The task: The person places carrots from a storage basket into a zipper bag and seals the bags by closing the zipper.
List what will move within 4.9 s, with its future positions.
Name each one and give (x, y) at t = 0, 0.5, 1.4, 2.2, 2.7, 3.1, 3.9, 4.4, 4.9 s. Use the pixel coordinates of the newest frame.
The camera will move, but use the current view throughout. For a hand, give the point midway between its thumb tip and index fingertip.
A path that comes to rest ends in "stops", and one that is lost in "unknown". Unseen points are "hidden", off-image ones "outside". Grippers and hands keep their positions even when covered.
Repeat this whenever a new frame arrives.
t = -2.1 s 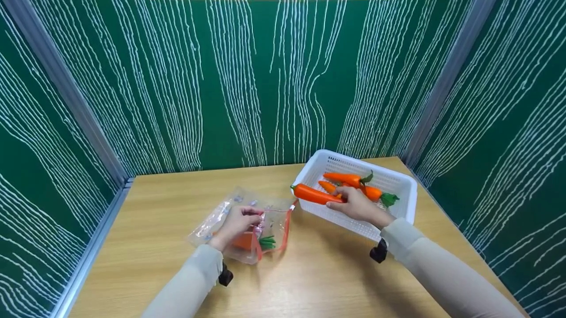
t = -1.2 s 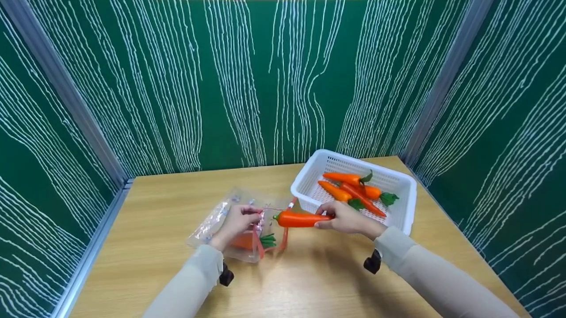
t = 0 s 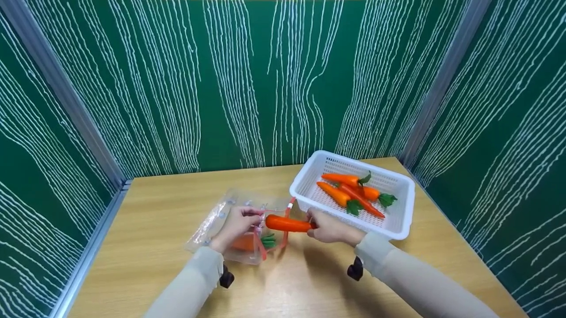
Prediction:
red-orange carrot with short stem: (288, 224) (279, 234) (269, 232) (258, 232) (257, 232) (260, 232) stops
right hand: (317, 226) (307, 231) (299, 230) (291, 237) (290, 235) (294, 230) (311, 211) (323, 204) (332, 207)

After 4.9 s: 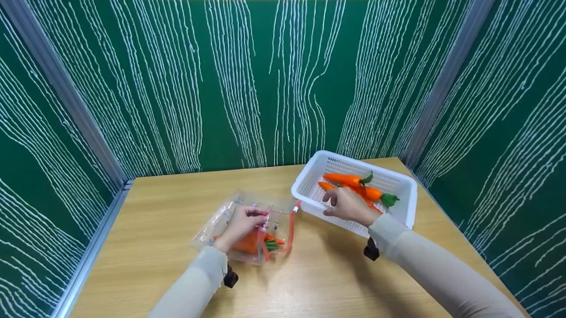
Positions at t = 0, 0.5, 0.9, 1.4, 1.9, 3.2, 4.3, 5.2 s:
orange carrot with broad green leaves: (328, 187) (328, 187) (328, 187) (328, 187) (328, 187) (328, 187) (325, 190) (324, 199)
right hand: (334, 207) (336, 209) (331, 211) (332, 203) (337, 192) (343, 187) (344, 201) (348, 209)

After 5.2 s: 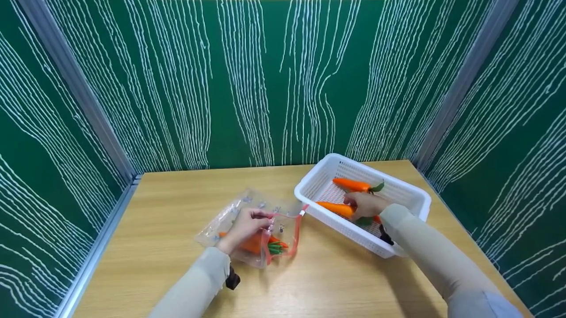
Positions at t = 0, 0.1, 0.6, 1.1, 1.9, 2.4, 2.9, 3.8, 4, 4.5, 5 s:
orange carrot with broad green leaves: (337, 208) (338, 209) (340, 198) (342, 191) (340, 188) (335, 193) (329, 201) (314, 220) (311, 224) (303, 231) (293, 232)
right hand: (356, 212) (357, 211) (359, 203) (360, 195) (359, 192) (354, 197) (350, 206) (337, 223) (335, 226) (326, 234) (316, 235)

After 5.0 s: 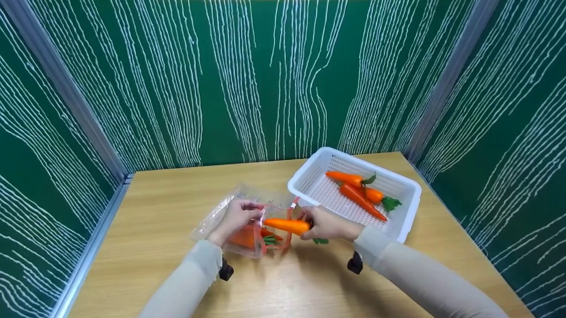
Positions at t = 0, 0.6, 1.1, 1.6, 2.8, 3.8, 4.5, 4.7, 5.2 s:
orange carrot with broad green leaves: (287, 225) (276, 228) (268, 229) (264, 228) stops
right hand: (310, 228) (298, 230) (289, 229) (286, 228) (288, 223) (300, 201) (309, 190) (312, 187) (324, 178)

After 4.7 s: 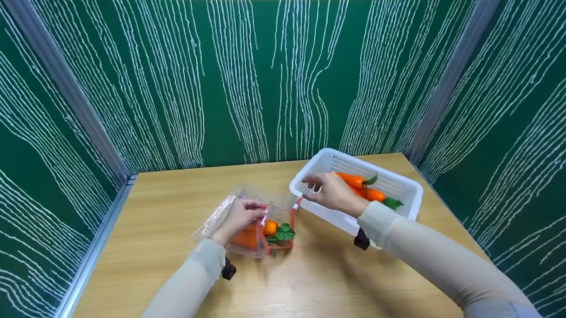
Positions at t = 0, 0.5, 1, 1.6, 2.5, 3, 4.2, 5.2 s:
orange carrot with narrow green leaves: (350, 179) (350, 179) (350, 179) (350, 179) (350, 179) (346, 177) (344, 185) (339, 174)
right hand: (313, 188) (325, 179) (342, 170) (351, 169) (360, 173) (362, 176) (363, 187) (360, 176)

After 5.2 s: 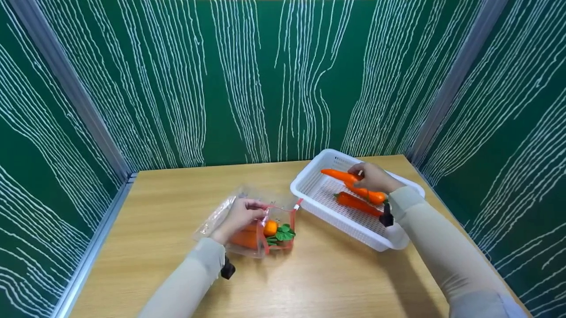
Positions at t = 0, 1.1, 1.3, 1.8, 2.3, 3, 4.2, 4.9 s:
orange carrot with narrow green leaves: (341, 176) (329, 183) (327, 185) (322, 195) (316, 205) (300, 228) (272, 236) (264, 234)
right hand: (361, 178) (350, 185) (348, 188) (343, 196) (337, 207) (322, 226) (292, 235) (281, 233)

